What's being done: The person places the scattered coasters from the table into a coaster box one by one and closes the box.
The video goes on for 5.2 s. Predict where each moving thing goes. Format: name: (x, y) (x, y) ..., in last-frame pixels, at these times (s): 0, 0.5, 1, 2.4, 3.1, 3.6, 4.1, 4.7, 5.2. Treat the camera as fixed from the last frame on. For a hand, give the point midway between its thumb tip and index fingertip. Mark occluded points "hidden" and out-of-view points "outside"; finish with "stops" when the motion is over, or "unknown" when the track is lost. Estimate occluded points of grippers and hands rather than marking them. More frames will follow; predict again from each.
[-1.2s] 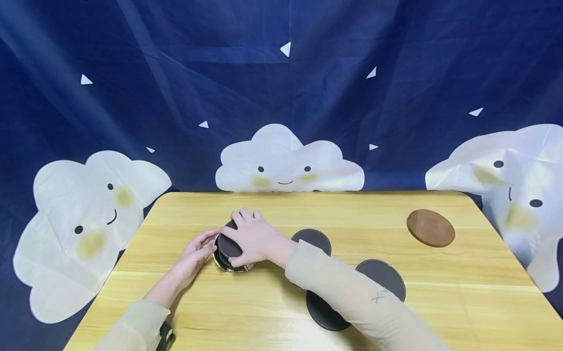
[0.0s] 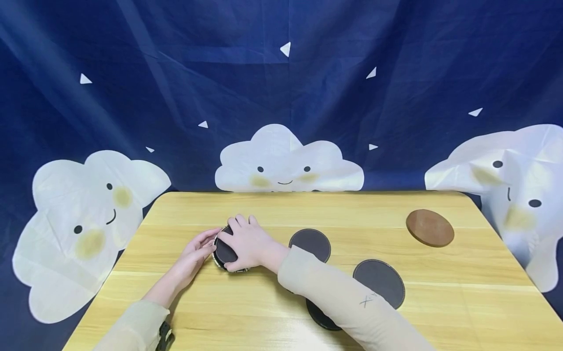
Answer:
right hand: (220, 253) (220, 253) (220, 252) (249, 241) (274, 242) (285, 250) (289, 253) stops

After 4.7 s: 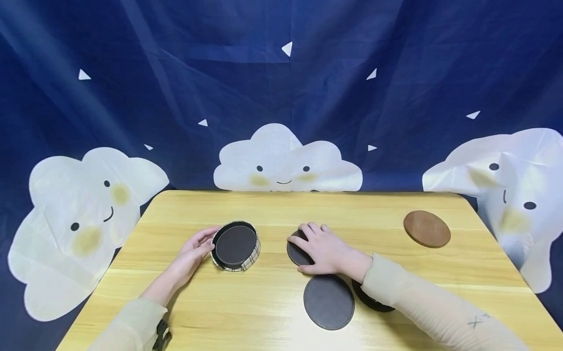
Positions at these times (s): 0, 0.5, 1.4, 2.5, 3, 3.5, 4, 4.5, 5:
black round coaster: (307, 247) (307, 247) (302, 243) (265, 231) (248, 233) (238, 238) (234, 242) stops
right hand: (291, 254) (290, 254) (288, 249) (252, 238) (233, 240) (223, 245) (220, 249) stops

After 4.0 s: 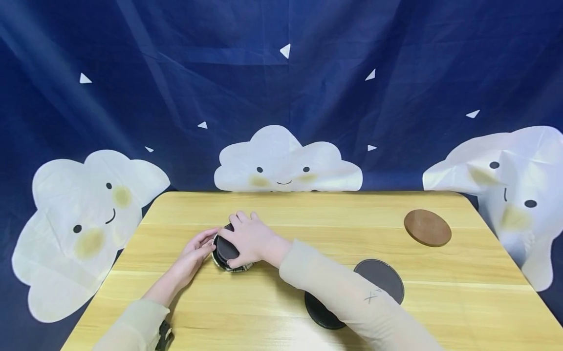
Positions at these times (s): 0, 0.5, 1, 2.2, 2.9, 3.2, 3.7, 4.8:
right hand: (221, 249) (219, 251) (218, 251) (223, 255) (255, 265) (273, 276) (297, 293) (314, 313)

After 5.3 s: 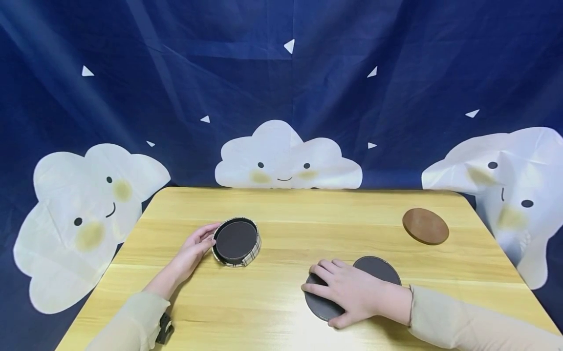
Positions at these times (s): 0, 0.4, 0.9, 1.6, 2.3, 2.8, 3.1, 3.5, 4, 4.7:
black round coaster: (329, 295) (329, 295) (319, 286) (298, 267) (276, 247) (257, 239) (248, 237) (239, 235) (235, 237) (234, 240)
right hand: (314, 307) (314, 308) (305, 300) (285, 279) (261, 257) (242, 248) (233, 248) (223, 244) (220, 246) (219, 246)

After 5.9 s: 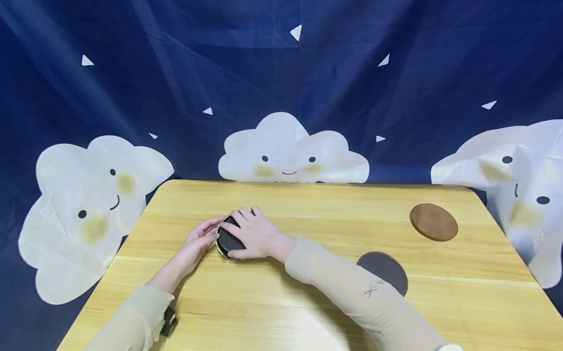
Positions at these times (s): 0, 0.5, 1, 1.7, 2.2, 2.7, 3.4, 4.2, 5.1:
right hand: (222, 240) (222, 242) (224, 251) (243, 265) (273, 274) (304, 262) (350, 261) (365, 272) (363, 278)

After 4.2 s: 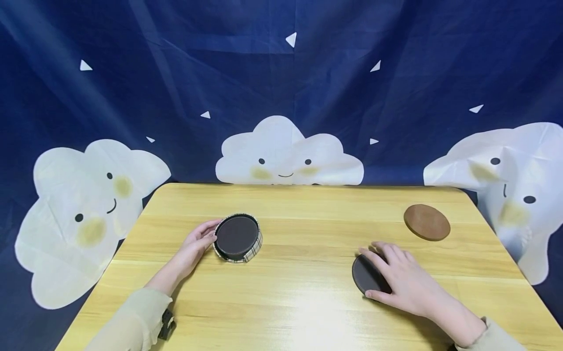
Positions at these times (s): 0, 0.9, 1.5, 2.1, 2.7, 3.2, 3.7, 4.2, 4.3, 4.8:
black round coaster: (376, 277) (376, 277) (375, 277) (372, 269) (357, 256) (341, 248) (326, 240) (307, 232) (302, 231) (281, 225)
right hand: (361, 272) (359, 278) (358, 279) (356, 272) (344, 260) (328, 251) (313, 244) (293, 237) (289, 236) (268, 232)

